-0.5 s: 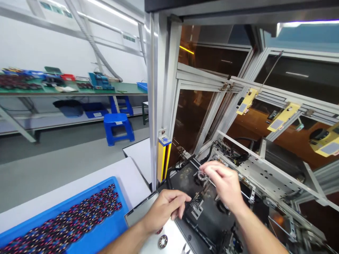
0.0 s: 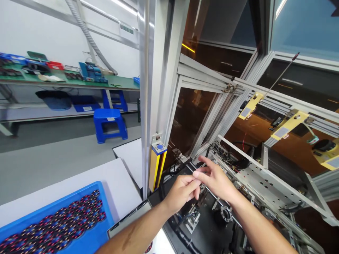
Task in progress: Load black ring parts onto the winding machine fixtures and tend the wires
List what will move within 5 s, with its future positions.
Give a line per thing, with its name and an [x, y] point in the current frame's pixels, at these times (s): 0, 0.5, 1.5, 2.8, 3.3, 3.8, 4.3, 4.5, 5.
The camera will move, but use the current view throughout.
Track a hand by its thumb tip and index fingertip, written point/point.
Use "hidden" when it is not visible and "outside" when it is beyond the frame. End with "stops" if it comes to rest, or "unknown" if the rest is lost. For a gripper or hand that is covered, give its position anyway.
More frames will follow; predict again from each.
thin red copper wire: [195, 176] [212, 131] [209, 158] [224, 140] [224, 137] stops
left hand: [202, 180]/[200, 194] [191, 168]/[194, 172] [212, 148]/[212, 150] [223, 141]/[224, 143] [219, 140]/[220, 140] [220, 144]/[220, 142] stops
right hand: [195, 172]/[198, 158] [238, 84]/[234, 84] [207, 167]/[207, 169] [227, 134]/[227, 135] [228, 133]/[228, 134] stops

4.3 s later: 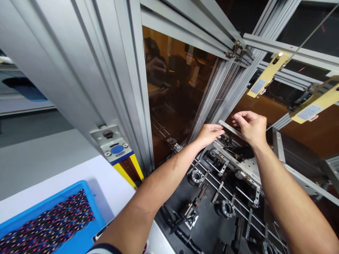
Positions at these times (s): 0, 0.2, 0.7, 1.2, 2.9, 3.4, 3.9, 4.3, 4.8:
thin red copper wire: [228, 123] [229, 123] [231, 123] [230, 123] hidden hidden [230, 228] [203, 216] [214, 152]
right hand: [235, 115]/[234, 117] [237, 115]/[236, 116] [238, 115]/[237, 117] [238, 117]/[238, 118] outside unknown

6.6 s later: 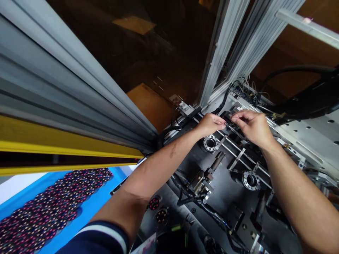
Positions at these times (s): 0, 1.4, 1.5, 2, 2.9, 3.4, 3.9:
thin red copper wire: [228, 122] [207, 125] [206, 124] [197, 119] [183, 146] [158, 184] [149, 193]
left hand: [225, 128]/[226, 124] [201, 123]/[200, 123] [200, 123]/[199, 123] [191, 116]/[190, 115] [156, 138]/[150, 141] [134, 185]/[130, 184] [131, 196]/[130, 199]
right hand: [233, 120]/[233, 121] [242, 156]/[250, 145] [242, 160]/[241, 153] [240, 162]/[239, 151] [247, 158]/[251, 149] [246, 162]/[247, 153] [252, 131]/[250, 131]

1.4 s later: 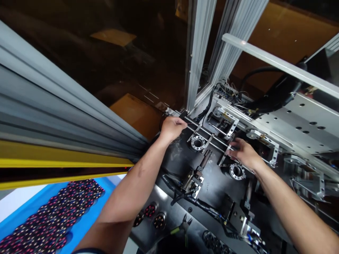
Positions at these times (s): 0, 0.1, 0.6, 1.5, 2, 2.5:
thin red copper wire: [192, 126] [191, 126] [182, 122] [161, 145] [145, 180] [141, 192]
left hand: [187, 125]/[187, 126] [186, 125]/[186, 126] [176, 120]/[175, 119] [140, 144]/[135, 147] [125, 190]/[121, 190] [123, 201]/[122, 203]
right hand: [227, 151]/[234, 139] [228, 154]/[227, 148] [227, 156]/[226, 146] [232, 151]/[235, 143] [231, 155]/[232, 147] [232, 127]/[231, 127]

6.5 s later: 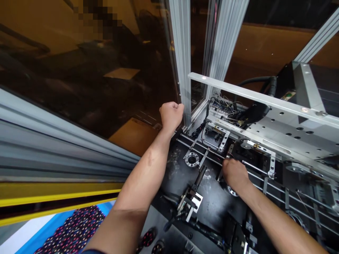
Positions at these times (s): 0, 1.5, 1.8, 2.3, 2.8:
thin red copper wire: [201, 134] [204, 167] [214, 178] [223, 168] hidden
left hand: [180, 106]/[180, 113] [99, 249]/[109, 218] [207, 199]/[215, 172] outside [70, 233]/[53, 243]
right hand: [229, 167]/[226, 167] [217, 161]/[213, 164] [217, 191]/[212, 192] [232, 180]/[226, 165] [215, 176]/[209, 167]

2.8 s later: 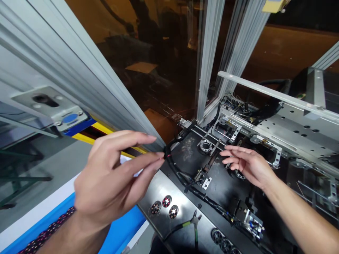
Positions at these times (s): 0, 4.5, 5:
right hand: [231, 152]/[225, 148] outside outside

